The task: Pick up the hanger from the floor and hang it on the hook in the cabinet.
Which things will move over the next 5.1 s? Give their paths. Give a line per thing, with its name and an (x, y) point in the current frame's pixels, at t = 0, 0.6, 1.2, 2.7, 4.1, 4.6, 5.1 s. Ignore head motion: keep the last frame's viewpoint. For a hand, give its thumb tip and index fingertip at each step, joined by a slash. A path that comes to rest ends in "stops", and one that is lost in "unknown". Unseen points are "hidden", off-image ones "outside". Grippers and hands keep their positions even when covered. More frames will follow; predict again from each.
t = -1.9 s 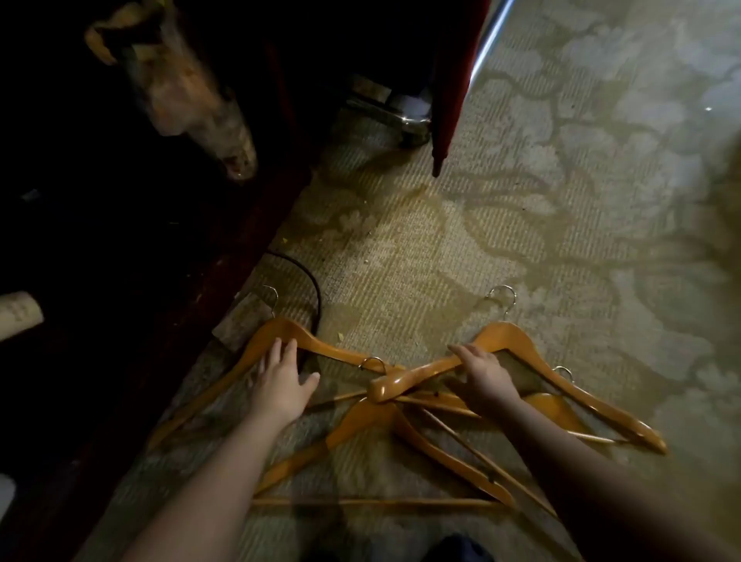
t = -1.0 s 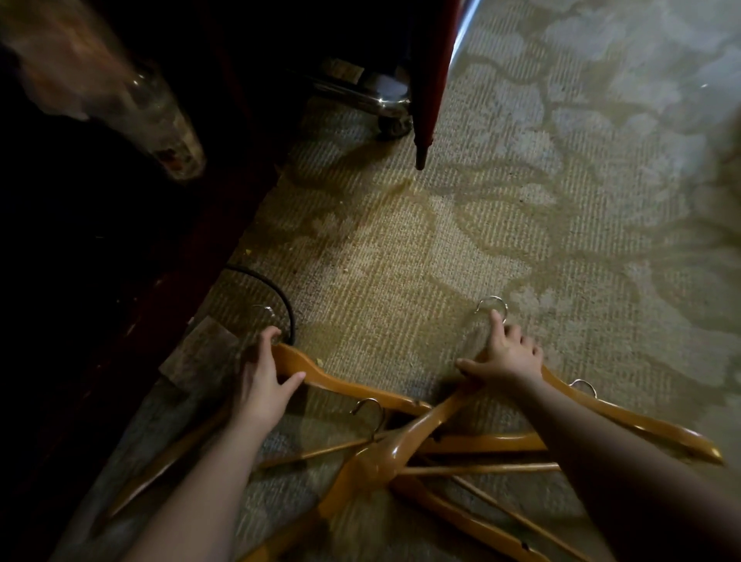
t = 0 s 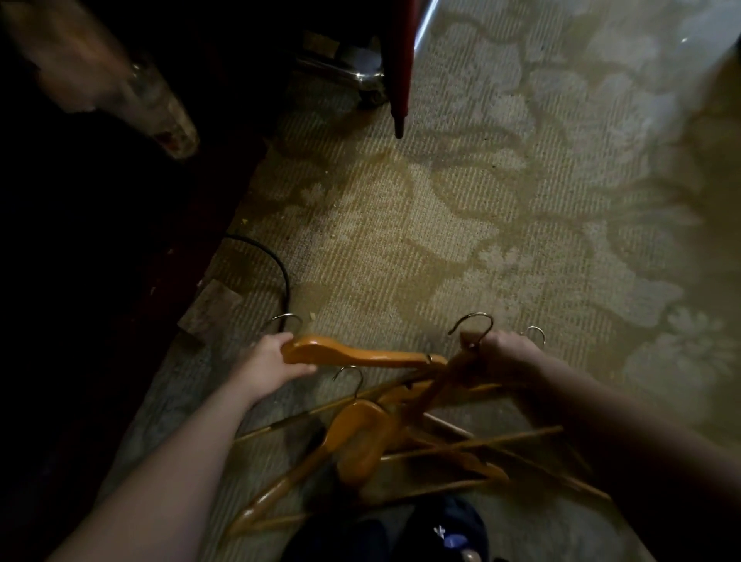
wooden hanger: (307, 350) (35, 539) hidden outside hidden hidden hidden
wooden hanger: (465, 366) outside hidden outside hidden hidden hidden
left hand: (316, 367)/(305, 350) (149, 496)/outside unknown
right hand: (455, 376)/(464, 359) outside/(519, 553) unknown

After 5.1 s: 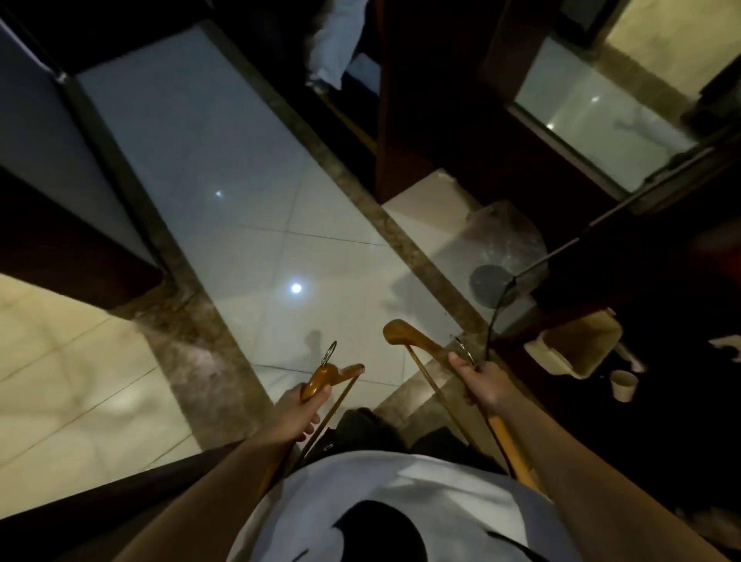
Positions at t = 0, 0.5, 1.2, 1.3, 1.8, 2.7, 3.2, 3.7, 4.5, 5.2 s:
wooden hanger: (323, 377) (295, 294) (269, 210) (258, 200) (206, 66) outside outside outside outside outside
wooden hanger: (461, 364) (440, 295) (380, 118) (365, 102) (346, 93) outside outside outside outside outside
left hand: (329, 383)/(324, 398) (304, 302)/(301, 316) (277, 222)/(275, 233) (268, 212)/(267, 222) (218, 85)/(217, 95) (219, 2)/(218, 11) outside outside outside outside
right hand: (450, 352)/(453, 382) (432, 296)/(445, 317) (371, 128)/(385, 152) (358, 115)/(372, 136) (347, 111)/(361, 129) outside outside outside outside outside

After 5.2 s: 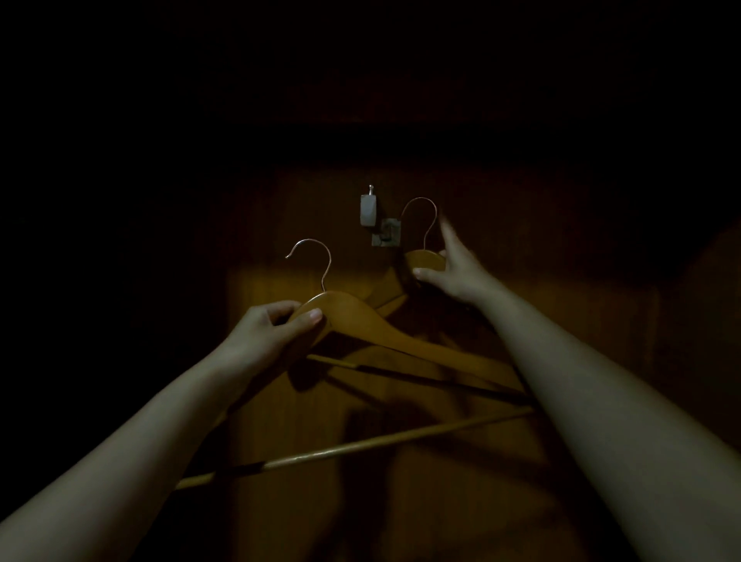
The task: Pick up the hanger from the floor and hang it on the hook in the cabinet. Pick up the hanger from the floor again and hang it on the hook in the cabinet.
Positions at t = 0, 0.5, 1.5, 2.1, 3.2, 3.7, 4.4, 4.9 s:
wooden hanger: (333, 313) (324, 326) (392, 400) (421, 295) (388, 277) (385, 282) (385, 282) hidden
wooden hanger: (419, 267) (383, 276) (381, 290) (381, 290) (381, 290) (381, 290) (381, 290) hidden
left hand: (320, 308)/(330, 319) (310, 325)/(316, 334) (377, 389)/(383, 384) (385, 318)/(389, 268) (339, 313)/(331, 283) (350, 402)/(355, 356) outside unknown
right hand: (411, 271)/(439, 213) (379, 278)/(394, 232) (390, 441)/(383, 342) (428, 316)/(435, 248) (387, 293)/(396, 250) (378, 364)/(377, 324) outside unknown

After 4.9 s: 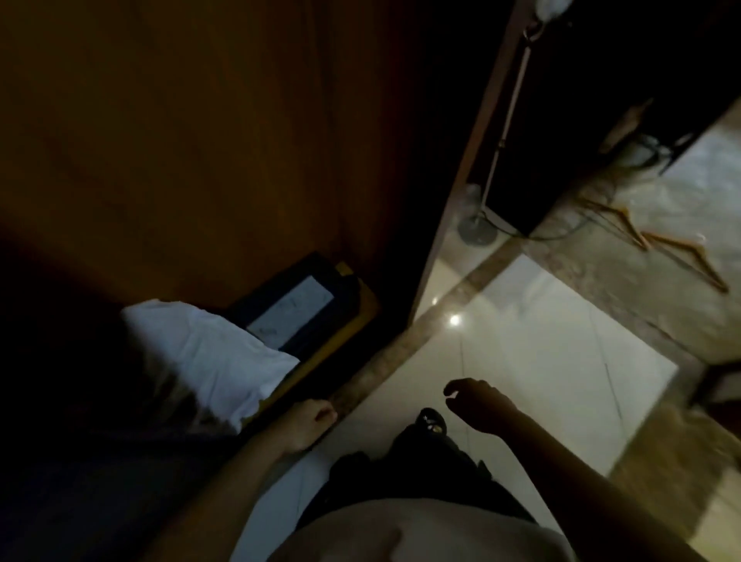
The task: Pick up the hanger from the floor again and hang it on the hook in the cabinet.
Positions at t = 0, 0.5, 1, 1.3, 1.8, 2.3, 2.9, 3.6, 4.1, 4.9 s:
left hand: (335, 414)/(332, 428) (412, 475)/(409, 490) (552, 425)/(547, 433) (561, 395)/(552, 402) (633, 288)/(623, 295) (736, 251)/(729, 258) (740, 218)/outside outside outside (688, 207)/(679, 209)
right hand: (446, 398)/(444, 393) outside outside outside/(729, 469) outside outside outside outside outside (724, 223)/(719, 226)

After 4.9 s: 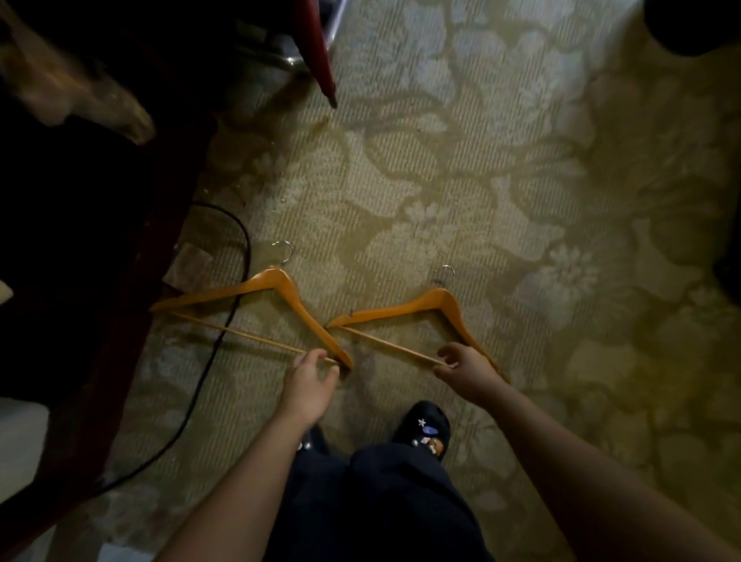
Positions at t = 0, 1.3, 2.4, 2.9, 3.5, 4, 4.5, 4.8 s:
wooden hanger: (276, 279) (283, 283) (316, 367) (145, 488) hidden hidden hidden hidden
wooden hanger: (440, 299) (433, 291) (428, 325) (449, 345) hidden hidden hidden hidden
left hand: (334, 363)/(327, 353) (300, 301)/(271, 258) (322, 358)/(319, 373) (158, 452)/(158, 526) unknown
right hand: (433, 365)/(433, 351) (427, 302)/(445, 276) (414, 343)/(417, 342) (417, 380)/(431, 404) unknown

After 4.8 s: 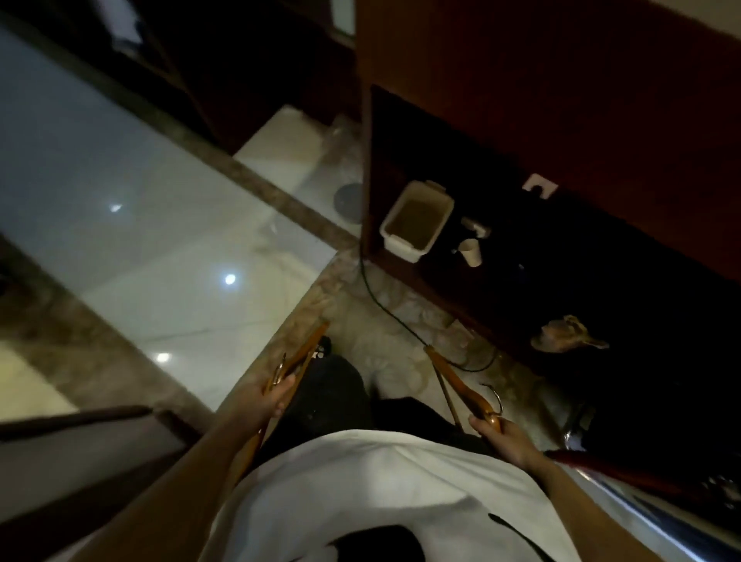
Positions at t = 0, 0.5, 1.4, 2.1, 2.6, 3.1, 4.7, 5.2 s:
wooden hanger: (278, 381) (205, 454) (58, 330) outside outside outside outside outside
wooden hanger: (489, 416) (375, 321) (271, 243) (85, 111) (77, 109) outside outside hidden
left hand: (293, 375)/(289, 394) (217, 446)/(225, 455) (71, 318)/(87, 335) outside outside outside outside outside
right hand: (470, 417)/(470, 429) (357, 331)/(364, 340) (255, 254)/(278, 263) (72, 123)/(89, 135) (62, 120)/(82, 132) outside outside unknown

